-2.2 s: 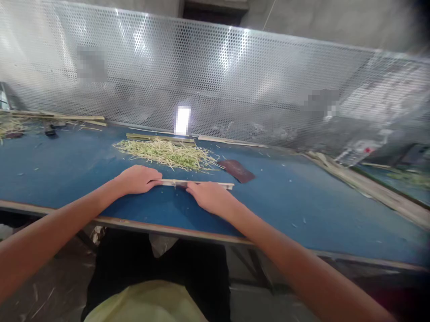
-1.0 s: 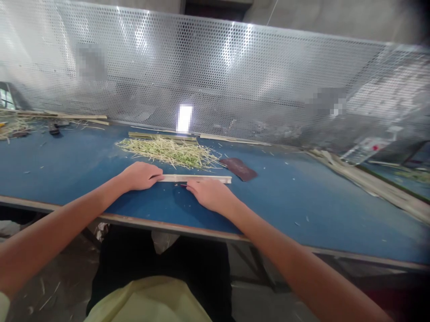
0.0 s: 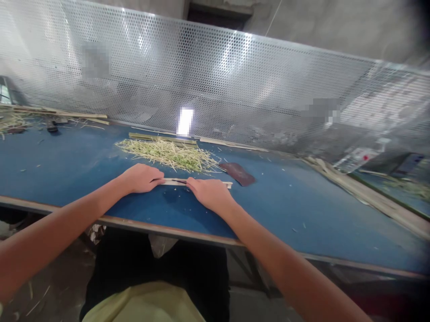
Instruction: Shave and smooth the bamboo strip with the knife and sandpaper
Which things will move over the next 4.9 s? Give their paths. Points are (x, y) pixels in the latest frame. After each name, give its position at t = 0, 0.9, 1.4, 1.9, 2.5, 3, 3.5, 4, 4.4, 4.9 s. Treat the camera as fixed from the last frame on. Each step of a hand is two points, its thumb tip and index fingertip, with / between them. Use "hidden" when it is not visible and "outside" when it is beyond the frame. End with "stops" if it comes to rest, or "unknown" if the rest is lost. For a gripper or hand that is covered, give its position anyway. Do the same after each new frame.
pale flat bamboo strip: (179, 182) (179, 181) (177, 180) (175, 180) (174, 177) (167, 158) (167, 145) (166, 151) stops
small dark knife: (185, 182) (186, 186) (188, 182) (189, 183) (190, 181) (182, 202) (188, 166) (197, 172) (193, 181) (186, 174)
left hand: (164, 179)/(156, 184) (163, 179)/(155, 184) (165, 183)/(155, 180) (165, 182)/(156, 181) (163, 180)/(158, 175) (157, 164)/(151, 161) (153, 157)/(145, 154) (154, 160)/(147, 156) stops
right hand: (189, 185)/(191, 187) (186, 189)/(187, 189) (192, 182)/(193, 187) (192, 182)/(192, 190) (190, 184)/(192, 187) (180, 204)/(177, 207) (188, 165)/(188, 169) (199, 172)/(198, 175) (193, 183)/(191, 187) (186, 173)/(185, 178)

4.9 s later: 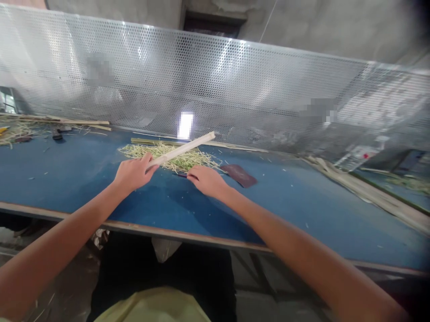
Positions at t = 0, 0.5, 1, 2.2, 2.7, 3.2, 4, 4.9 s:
pale flat bamboo strip: (168, 157) (167, 158) (166, 158) (174, 180) (175, 179) (174, 163) (173, 169) (173, 180)
small dark knife: (188, 177) (184, 177) (186, 176) (194, 169) (195, 174) (220, 159) (214, 164) (194, 176)
left hand: (157, 165)/(149, 162) (157, 166)/(150, 162) (157, 166)/(150, 163) (161, 180)/(157, 177) (162, 179)/(154, 176) (149, 163)/(149, 161) (155, 169)/(145, 172) (163, 176)/(152, 179)
right hand: (189, 177)/(187, 181) (187, 177)/(187, 181) (190, 177)/(188, 180) (190, 177)/(194, 172) (192, 178)/(199, 182) (213, 164)/(219, 167) (208, 168)/(216, 172) (188, 180)/(201, 185)

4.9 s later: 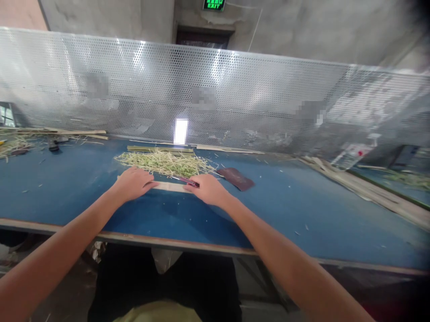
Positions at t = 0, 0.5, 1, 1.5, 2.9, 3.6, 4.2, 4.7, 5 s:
small dark knife: (189, 182) (211, 174) (214, 173) (211, 173) (205, 174) (183, 194) stops
left hand: (158, 183)/(147, 187) (153, 181)/(143, 184) (152, 181)/(142, 185) (153, 182)/(144, 186) (167, 183)/(158, 185) (166, 187)/(158, 191) (168, 191)/(158, 189) (166, 190)/(155, 188) (164, 189)/(156, 189)
right hand: (184, 186)/(197, 191) (205, 184)/(212, 185) (209, 183)/(211, 184) (204, 185)/(214, 185) (197, 175)/(204, 183) (184, 196)/(188, 198) (185, 191)/(190, 195) (186, 193)/(192, 196) (187, 192)/(194, 196)

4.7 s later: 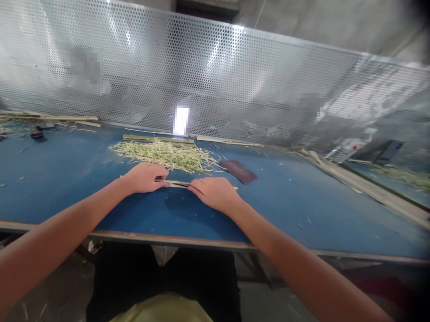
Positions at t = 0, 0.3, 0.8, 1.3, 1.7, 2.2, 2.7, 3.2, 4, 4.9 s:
pale flat bamboo strip: (178, 184) (178, 185) (178, 185) (178, 184) (178, 184) (178, 185) (177, 183) (168, 183) (177, 184) (177, 182)

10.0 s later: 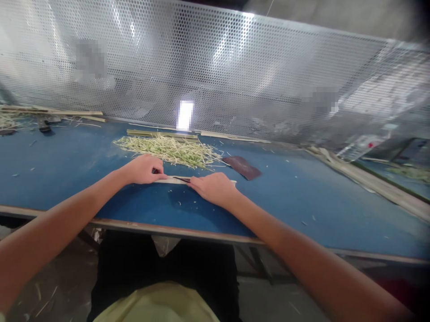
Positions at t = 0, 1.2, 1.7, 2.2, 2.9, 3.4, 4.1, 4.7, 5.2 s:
pale flat bamboo strip: (178, 180) (177, 180) (177, 180) (174, 165) (163, 118) (165, 156) (185, 207) (181, 167) (171, 179)
small dark knife: (187, 181) (188, 181) (188, 183) (212, 164) (232, 156) (230, 152) (232, 161) (234, 165) (191, 180)
left hand: (168, 178)/(158, 180) (168, 178)/(158, 180) (168, 178)/(158, 180) (163, 164)/(156, 171) (150, 140)/(148, 136) (160, 122)/(167, 126) (210, 177)/(210, 184) (185, 171)/(174, 177) (177, 181)/(175, 180)
right hand: (189, 183)/(195, 185) (190, 185)/(193, 185) (188, 187)/(188, 186) (211, 166)/(212, 171) (226, 154)/(228, 165) (227, 150)/(232, 164) (235, 141)/(230, 156) (241, 140)/(232, 154) (194, 182)/(195, 183)

